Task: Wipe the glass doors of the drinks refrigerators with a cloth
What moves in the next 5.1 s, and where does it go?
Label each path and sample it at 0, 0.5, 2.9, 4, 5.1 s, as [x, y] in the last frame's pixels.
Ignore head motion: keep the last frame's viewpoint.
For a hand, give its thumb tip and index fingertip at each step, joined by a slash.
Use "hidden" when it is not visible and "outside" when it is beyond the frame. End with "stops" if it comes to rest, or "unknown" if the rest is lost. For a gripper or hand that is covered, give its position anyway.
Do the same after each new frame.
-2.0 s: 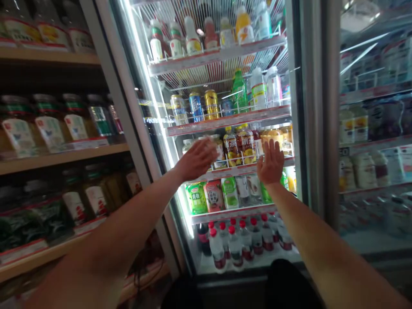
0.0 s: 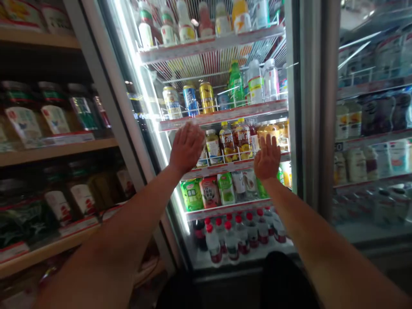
small whitish cleaning cloth: [198, 135] [192, 164] [266, 141] [272, 126] [223, 185]
left hand: [203, 149]/[206, 137] [190, 172]/[197, 162] unknown
right hand: [259, 152]/[261, 137] [260, 153]/[263, 138] [263, 153]/[260, 137] [263, 139]/[264, 125] [231, 192]/[217, 188]

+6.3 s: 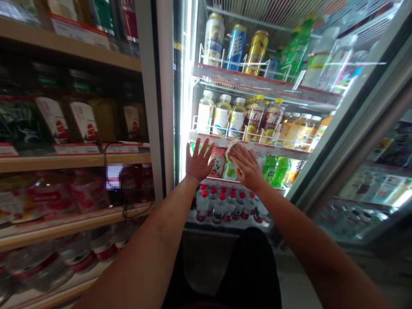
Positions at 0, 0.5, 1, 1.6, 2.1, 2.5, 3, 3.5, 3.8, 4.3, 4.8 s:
small whitish cleaning cloth: [233, 152] [224, 147] [260, 138] [287, 156] [314, 150] [284, 137] [244, 121] [223, 106] [217, 109] [213, 104] [224, 127]
right hand: [239, 163]/[230, 151] [232, 161]/[219, 149] [260, 157]/[252, 143] [285, 171]/[284, 155] [303, 162]/[310, 145] [280, 152]/[280, 134] [240, 139]/[235, 122] [222, 131]/[215, 113] [220, 132]/[209, 115] [216, 128]/[204, 111] [230, 142]/[218, 129]

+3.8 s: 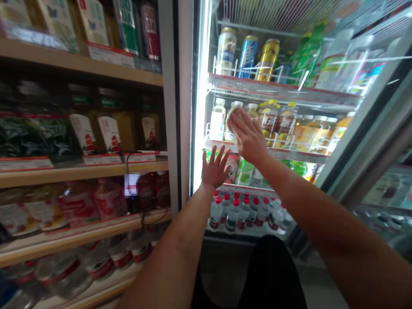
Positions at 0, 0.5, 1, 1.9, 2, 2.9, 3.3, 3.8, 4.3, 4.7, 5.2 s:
small whitish cleaning cloth: [234, 116] [230, 112] [241, 133] [300, 132] [309, 138] [289, 170] [260, 160] [242, 158] [237, 152] [253, 155] [290, 164]
right hand: [237, 138]/[227, 122] [233, 134]/[222, 119] [247, 147]/[235, 135] [294, 149]/[292, 135] [301, 155]/[301, 140] [282, 183]/[285, 169] [259, 176]/[254, 162] [243, 170]/[237, 157] [239, 164]/[230, 153] [254, 166]/[249, 153] [283, 171]/[286, 158]

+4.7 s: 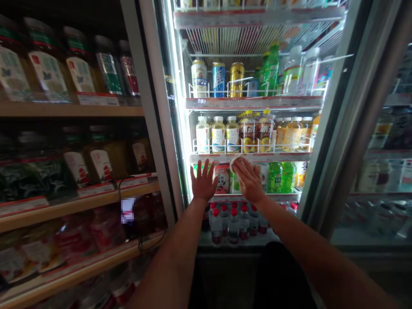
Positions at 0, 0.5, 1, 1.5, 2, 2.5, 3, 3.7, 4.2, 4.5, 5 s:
small whitish cleaning cloth: [236, 163] [273, 166] [311, 172] [304, 193] [254, 178] [211, 202] [202, 167] [191, 129] [225, 171] [213, 131] [209, 74]
left hand: [216, 175]/[214, 162] [216, 174]/[213, 160] [216, 174]/[212, 159] [217, 174]/[213, 160] [216, 179]/[215, 165] [232, 225]/[225, 208] [209, 179]/[200, 166] [195, 137]/[196, 122] [227, 188]/[234, 177] [216, 143]/[222, 130] [218, 87]/[210, 62]
right hand: [240, 173]/[232, 162] [268, 174]/[268, 161] [301, 178]/[306, 168] [290, 196]/[303, 187] [256, 192]/[249, 179] [215, 211]/[207, 205] [212, 180]/[206, 167] [281, 148]/[291, 132] stops

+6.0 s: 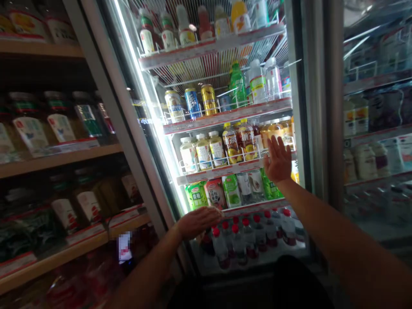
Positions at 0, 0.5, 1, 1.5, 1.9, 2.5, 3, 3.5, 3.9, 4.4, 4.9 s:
small whitish cleaning cloth: [214, 215] [168, 123] [245, 187] [209, 234] [184, 169] [208, 147] [243, 225] [235, 145] [180, 119] [188, 148] [222, 215]
left hand: [207, 226]/[220, 221] [171, 118]/[166, 102] [242, 201]/[253, 193] [205, 246]/[215, 240] [182, 172]/[192, 163] [208, 151]/[211, 135] [238, 240]/[249, 232] [231, 157]/[245, 148] [182, 119]/[178, 105] [193, 153]/[191, 140] [221, 228]/[230, 218]

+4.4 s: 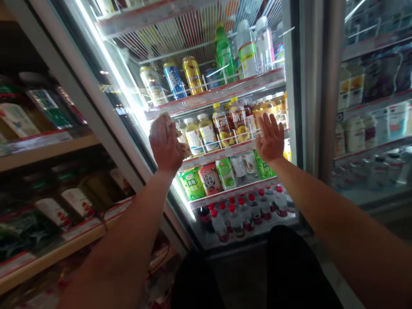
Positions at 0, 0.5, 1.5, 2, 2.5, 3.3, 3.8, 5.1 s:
small whitish cleaning cloth: [174, 133] [217, 197] [151, 106] [173, 175] [216, 218] [194, 117] hidden [232, 209]
left hand: [180, 138]/[176, 124] [217, 209]/[225, 200] [158, 111]/[152, 94] [179, 177]/[174, 164] [212, 233]/[221, 221] [195, 133]/[203, 120] unknown

